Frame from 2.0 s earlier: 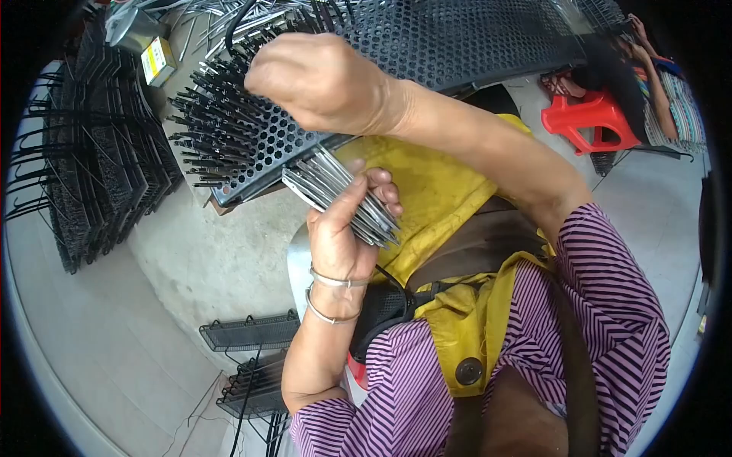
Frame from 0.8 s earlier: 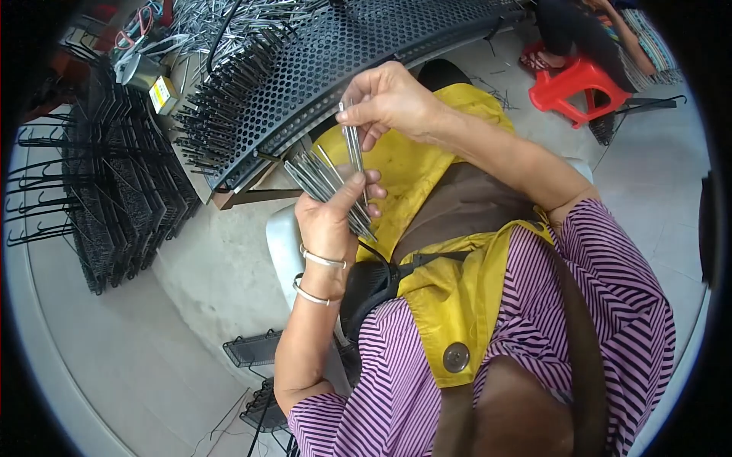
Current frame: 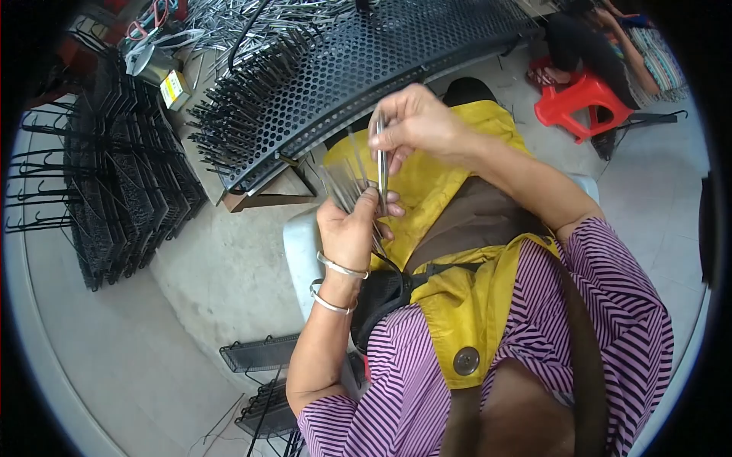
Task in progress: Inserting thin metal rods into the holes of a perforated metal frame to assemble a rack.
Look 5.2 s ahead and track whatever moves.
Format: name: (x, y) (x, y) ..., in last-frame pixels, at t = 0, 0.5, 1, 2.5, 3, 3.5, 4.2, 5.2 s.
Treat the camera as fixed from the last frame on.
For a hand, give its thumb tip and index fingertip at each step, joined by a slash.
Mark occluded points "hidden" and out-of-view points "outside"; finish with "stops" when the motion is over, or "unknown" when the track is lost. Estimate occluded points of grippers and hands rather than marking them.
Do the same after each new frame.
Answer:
bundle of thin metal rods: (352, 201) (330, 199) (330, 199) (323, 190) (323, 200) stops
few thin metal rods: (382, 160) (292, 60) (254, 74) hidden hidden hidden hidden hidden
thin metal rod: hidden (328, 162) (330, 162) (328, 166) (270, 75) hidden hidden hidden
left hand: (374, 188)/(381, 187) (348, 181)/(353, 177) (347, 181)/(354, 177) (337, 175)/(340, 169) (334, 175)/(342, 169) (337, 174)/(346, 165) (342, 179)/(351, 170) (337, 177)/(343, 171)
right hand: (373, 141)/(372, 143) (285, 50)/(287, 49) (260, 66)/(254, 66) (295, 132)/(313, 133) (263, 58)/(268, 45) (262, 91)/(259, 86) (330, 122)/(333, 127) (260, 84)/(274, 82)

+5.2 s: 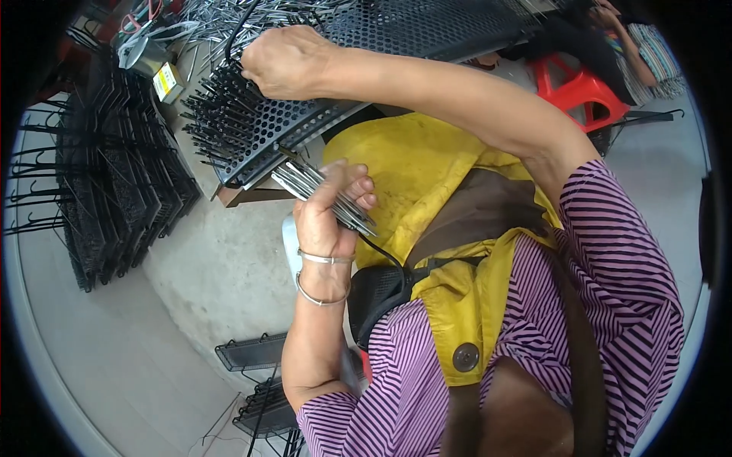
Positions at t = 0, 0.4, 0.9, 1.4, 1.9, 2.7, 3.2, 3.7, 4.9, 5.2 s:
few thin metal rods: hidden hidden hidden (350, 148) (350, 140) (337, 138) (335, 126) (272, 71) hidden hidden
left hand: (336, 170)/(341, 164) (329, 169)/(334, 162) (341, 175)/(351, 162) (348, 171)/(357, 164) (355, 170)/(363, 169) (345, 170)/(353, 169) (338, 168)/(348, 166) stops
right hand: (256, 74)/(270, 73) (272, 77)/(272, 74) (317, 175)/(335, 179) (332, 118)/(338, 125) (333, 116)/(336, 118) (316, 104)/(318, 108) (315, 91)/(315, 92) (269, 50)/(270, 48) (267, 97)/(268, 94) (259, 87)/(271, 71)

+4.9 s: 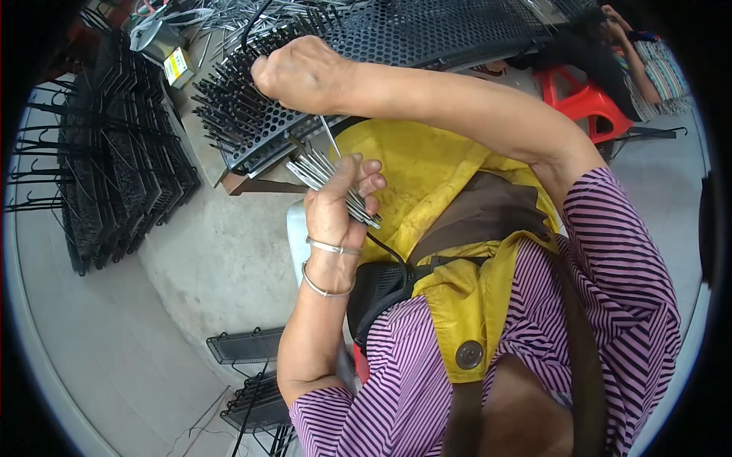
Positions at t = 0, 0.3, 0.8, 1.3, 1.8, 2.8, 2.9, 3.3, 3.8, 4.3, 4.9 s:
thin metal rod: (333, 142) (328, 131) (333, 132) (333, 130) (331, 132) (272, 73) (267, 81) hidden hidden hidden hidden
few thin metal rods: hidden hidden hidden hidden hidden hidden hidden hidden hidden (325, 91) (286, 83)
left hand: (347, 159)/(357, 159) (346, 157)/(357, 156) (348, 158)/(359, 159) (349, 158)/(361, 159) (348, 158)/(358, 158) (331, 155)/(349, 153) (332, 155)/(350, 152) (340, 154)/(355, 150) (350, 159)/(363, 151) (321, 156)/(341, 151) (329, 153)/(346, 150)
right hand: (281, 86)/(282, 83) (273, 75)/(286, 60) (265, 75)/(267, 64) (257, 65)/(277, 60) (260, 79)/(266, 76) (269, 47)/(275, 42) (260, 55)/(261, 50) (266, 84)/(257, 81) (324, 160)/(330, 153) (323, 49)/(323, 56) (285, 62)/(278, 59)

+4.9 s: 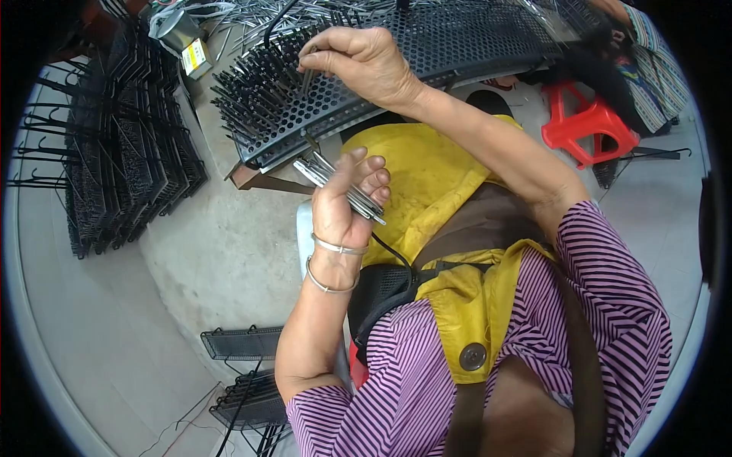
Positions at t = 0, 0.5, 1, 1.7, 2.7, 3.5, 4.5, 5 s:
few thin metal rods: hidden hidden hidden (358, 163) (312, 77) (302, 76) (288, 91) (284, 91)
left hand: (343, 155)/(359, 153) (341, 155)/(358, 153) (344, 156)/(359, 154) (369, 163)/(382, 155) (329, 156)/(357, 151) (339, 154)/(364, 151) (343, 155)/(368, 152) unknown
right hand: (307, 61)/(300, 58) (271, 74)/(287, 72) (282, 83)/(276, 82) (341, 142)/(347, 146) (315, 60)/(315, 48) (303, 62)/(298, 52) (287, 70)/(287, 61) (276, 82)/(274, 73)

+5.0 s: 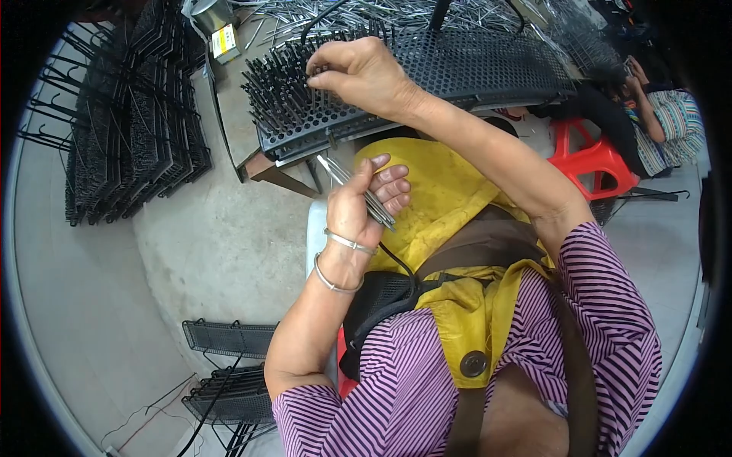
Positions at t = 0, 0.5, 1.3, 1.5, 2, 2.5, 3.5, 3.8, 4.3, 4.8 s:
few thin metal rods: hidden hidden hidden hidden hidden hidden (384, 123) (338, 84) (313, 100) hidden
right hand: (310, 78)/(310, 69) (312, 77)/(314, 68) (310, 104)/(311, 93) (309, 105)/(311, 93) (316, 86)/(319, 75) (312, 95)/(308, 83) (386, 86)/(385, 88) (354, 56)/(351, 50) (308, 81)/(310, 75) (324, 100)/(320, 91)

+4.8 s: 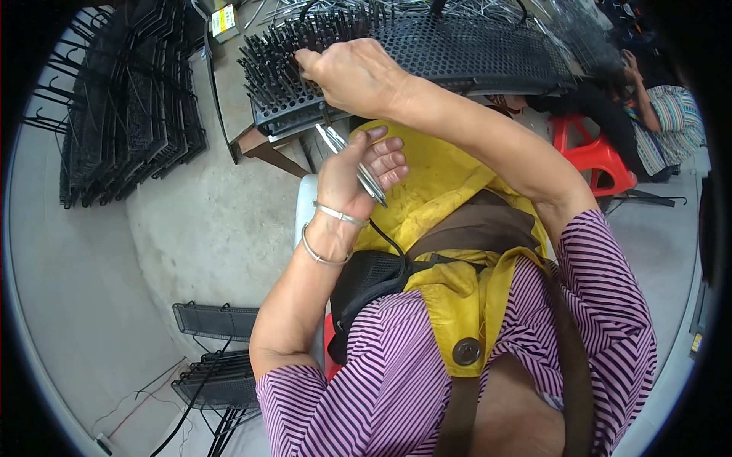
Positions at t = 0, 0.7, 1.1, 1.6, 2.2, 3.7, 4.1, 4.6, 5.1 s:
bundle of thin metal rods: (351, 165) (377, 172) (349, 168) (346, 171) (347, 172) (355, 166) stops
few thin metal rods: hidden hidden (391, 108) (369, 44) (359, 53) hidden hidden hidden hidden
left hand: (358, 134)/(384, 133) (395, 150)/(417, 162) (362, 138)/(392, 145) (351, 136)/(378, 139) (351, 136)/(379, 140) (364, 136)/(390, 137) (379, 138)/(402, 138) (373, 143)/(399, 140) (379, 142)/(402, 144)
right hand: (319, 76)/(316, 68) (363, 137)/(366, 142) (398, 74)/(395, 81) (386, 23)/(381, 22) (366, 37)/(359, 35) (337, 36)/(340, 32) (345, 49)/(351, 46) (328, 41)/(337, 33) (335, 93)/(343, 77)

